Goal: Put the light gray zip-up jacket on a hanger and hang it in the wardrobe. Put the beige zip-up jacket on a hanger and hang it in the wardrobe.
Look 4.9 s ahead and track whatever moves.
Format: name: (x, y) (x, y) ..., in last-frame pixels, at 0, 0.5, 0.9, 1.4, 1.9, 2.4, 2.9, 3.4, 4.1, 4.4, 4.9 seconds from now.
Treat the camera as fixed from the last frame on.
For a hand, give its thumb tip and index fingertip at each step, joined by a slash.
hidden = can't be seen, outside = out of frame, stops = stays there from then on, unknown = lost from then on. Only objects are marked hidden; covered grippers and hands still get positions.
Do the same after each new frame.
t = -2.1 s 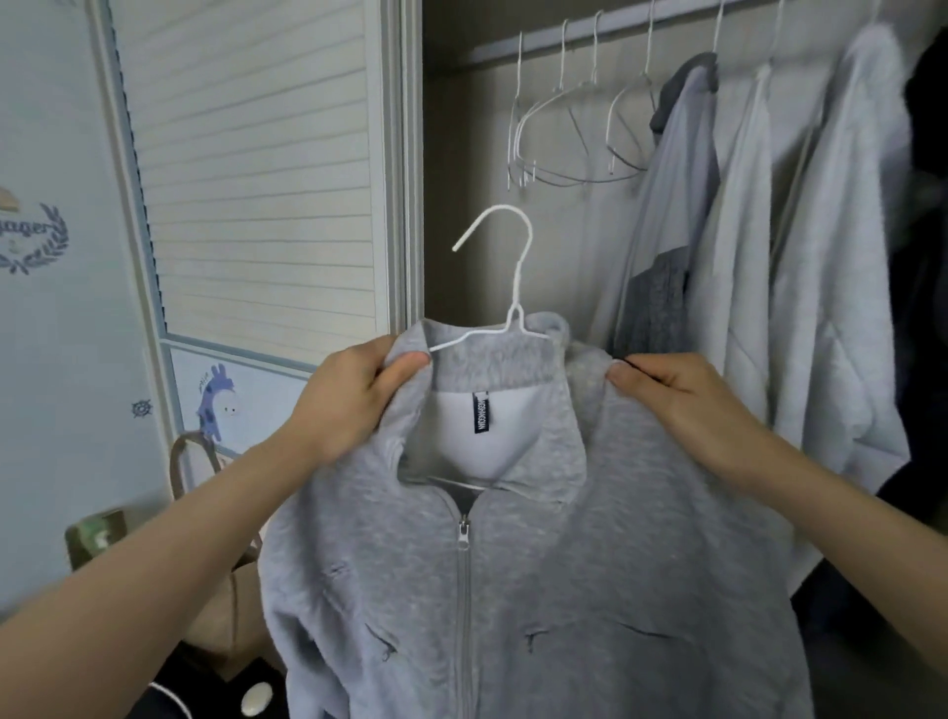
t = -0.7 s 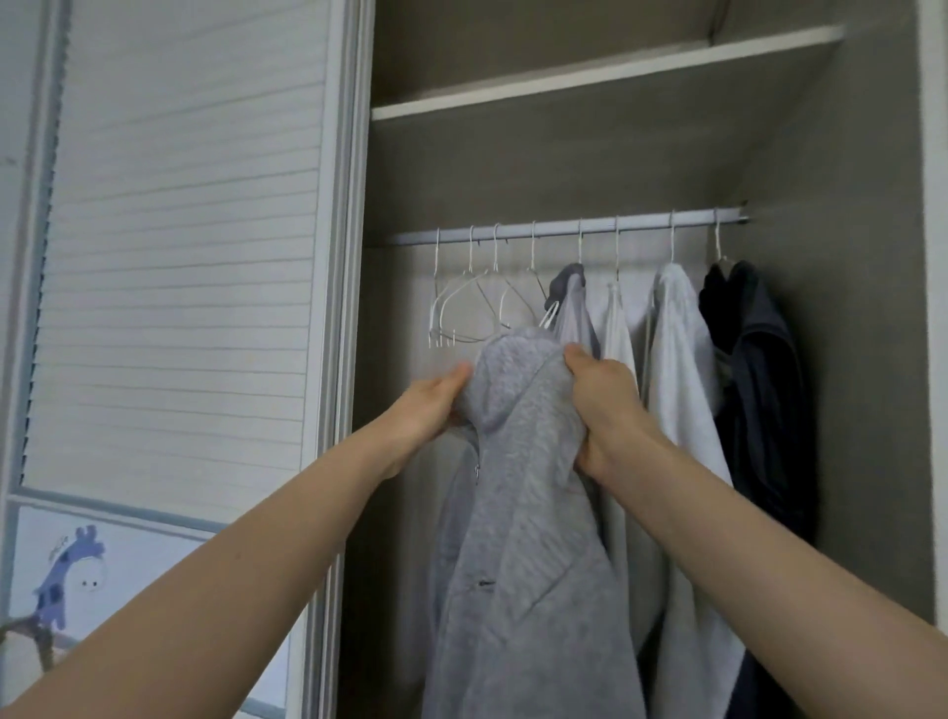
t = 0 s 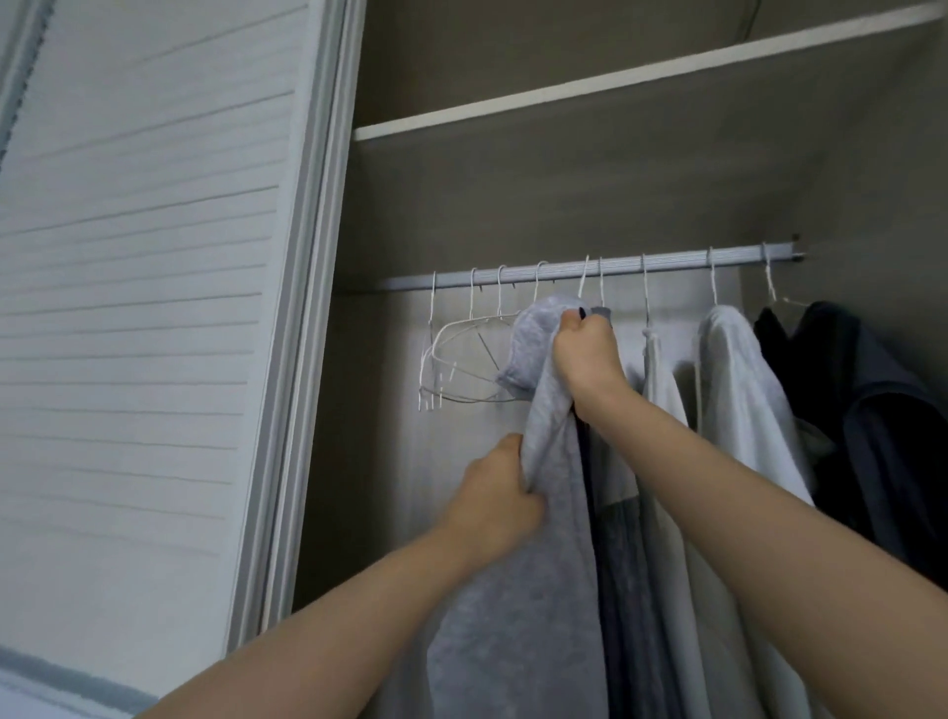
light gray zip-up jacket: (530, 563) (506, 517) (493, 505) (509, 529) (483, 618) outside stops
white wire hanger: (582, 291) (575, 286) (556, 267) (555, 307) (556, 311) hidden hidden hidden hidden hidden hidden
left hand: (532, 491)/(536, 456) (510, 442)/(525, 428) (498, 418)/(508, 417) (497, 466)/(491, 469) (456, 579)/(445, 572) outside unknown
right hand: (579, 306)/(568, 322) (554, 301)/(547, 315) (541, 287)/(536, 300) (526, 363)/(558, 320) (488, 453)/(492, 407) outside/(458, 680) unknown

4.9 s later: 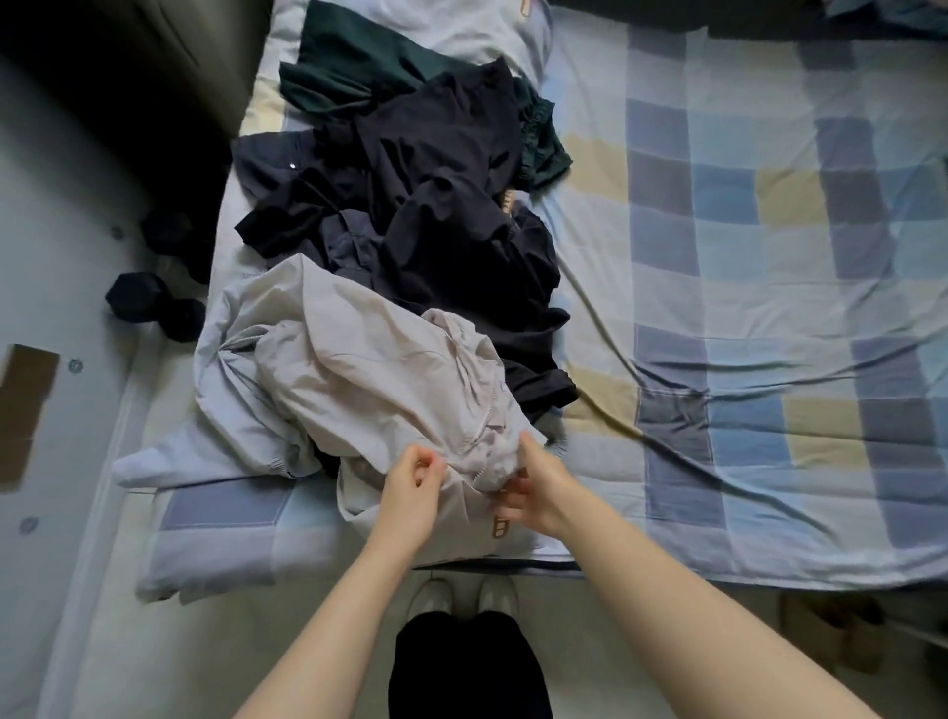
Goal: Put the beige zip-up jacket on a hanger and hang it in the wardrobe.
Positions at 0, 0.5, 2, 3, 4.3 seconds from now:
beige zip-up jacket: (400, 400) (426, 418) outside hidden hidden
left hand: (439, 459)/(441, 470) (450, 509)/(447, 512) unknown
right hand: (516, 433)/(496, 458) (550, 424)/(551, 376) unknown

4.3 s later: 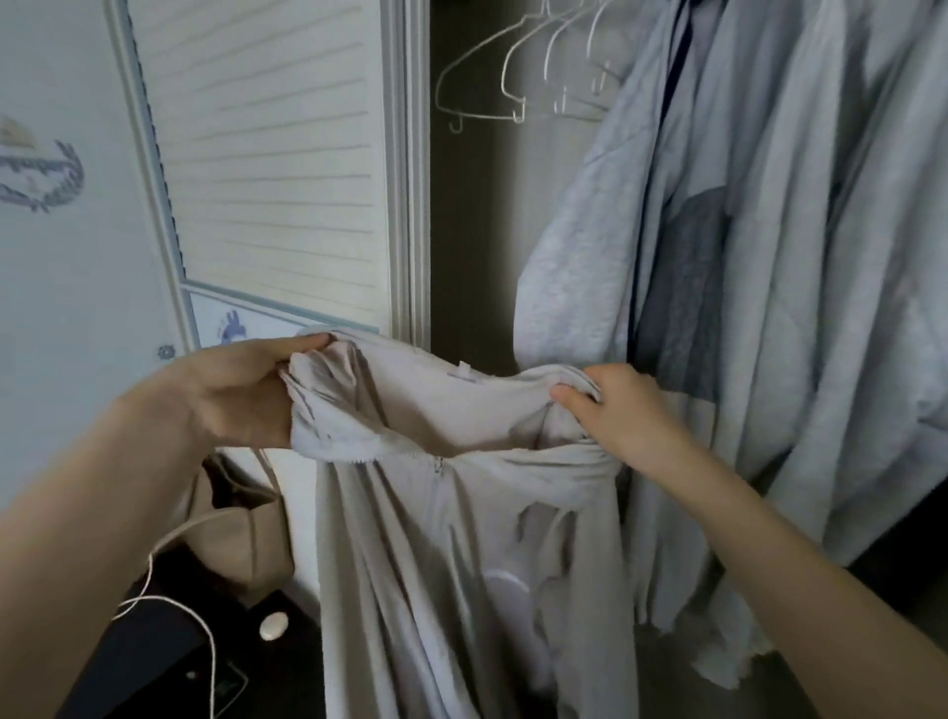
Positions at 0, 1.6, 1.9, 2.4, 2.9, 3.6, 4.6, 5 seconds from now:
beige zip-up jacket: (467, 534) (422, 323) (415, 347) (380, 476) (373, 551) (425, 569) (447, 571) (444, 599)
white wire hanger: (610, 41) outside outside outside (549, 306) (465, 445) (468, 443) (407, 455)
left hand: (340, 352)/(360, 374) (432, 204)/(427, 225) (424, 225)/(417, 239) (374, 310)/(374, 319) (349, 362)/(343, 376) (406, 349)/(413, 368) (397, 325)/(394, 372) (381, 385)/(354, 430)
right hand: (552, 386)/(572, 410) outside outside (561, 12)/(570, 68) (756, 256)/(745, 328) (603, 466)/(600, 515) (470, 591)/(457, 595) (561, 474)/(559, 463)

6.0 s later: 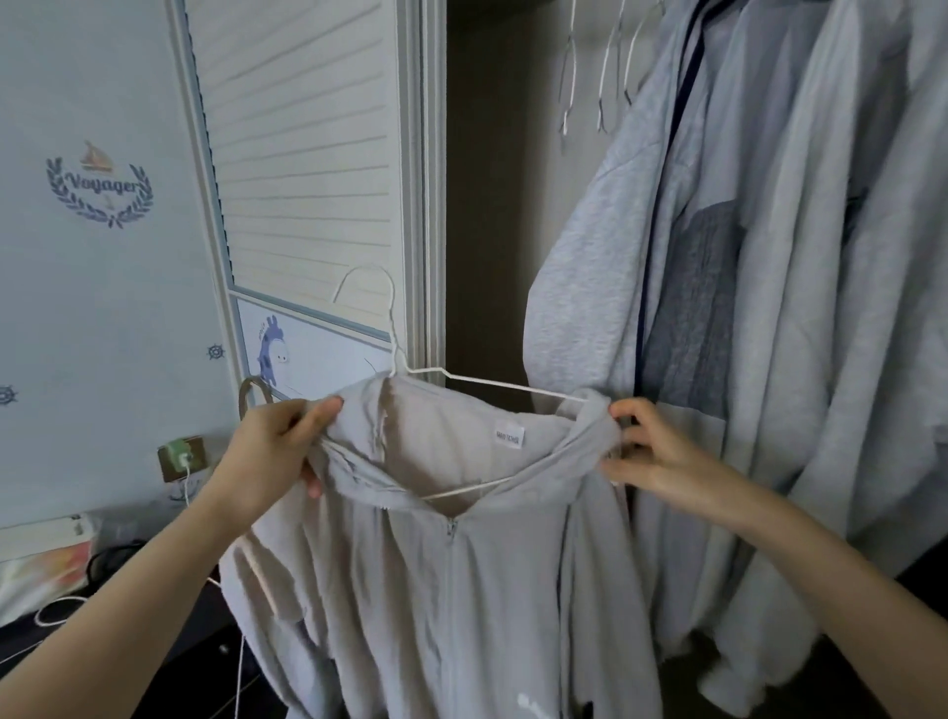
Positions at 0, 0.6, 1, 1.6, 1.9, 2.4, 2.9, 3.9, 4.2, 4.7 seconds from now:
beige zip-up jacket: (452, 571) (441, 522) (444, 462) (586, 351) (550, 351) (502, 308) (513, 233) (523, 242) (488, 313) (530, 340)
white wire hanger: (430, 408) (487, 372) (471, 302) (603, 15) outside (603, 26) outside outside outside outside
left hand: (337, 399)/(304, 449) (350, 352)/(331, 400) (359, 324)/(370, 338) (538, 200)/(546, 184) (529, 144)/(553, 140) (493, 293)/(507, 254) (476, 214)/(498, 205) (505, 285)/(521, 270) (485, 348)/(498, 340) (398, 487)/(410, 465)
right hand: (590, 466)/(599, 429) (562, 376)/(579, 400) (617, 313)/(594, 327) outside (579, 30)/(583, 27) (571, 69)/(575, 67) outside (595, 99)/(617, 32) (527, 192)/(527, 140) (420, 419)/(416, 377)

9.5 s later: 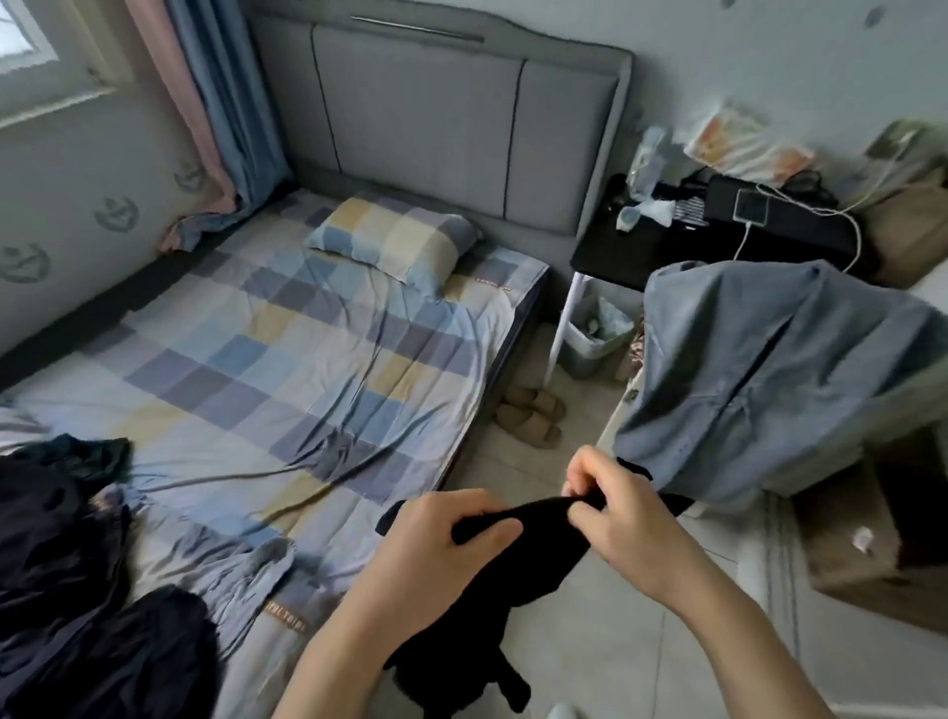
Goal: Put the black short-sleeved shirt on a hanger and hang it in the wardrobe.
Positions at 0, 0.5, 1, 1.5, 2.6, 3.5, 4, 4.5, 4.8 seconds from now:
black short-sleeved shirt: (481, 608) (788, 563) (906, 526) outside outside outside outside outside outside
left hand: (516, 521)/(517, 533) (867, 456)/(821, 489) (868, 468)/(870, 466) (947, 364)/(946, 359) outside outside outside outside outside
right hand: (572, 504)/(579, 504) (928, 462)/(937, 444) outside outside outside outside unknown

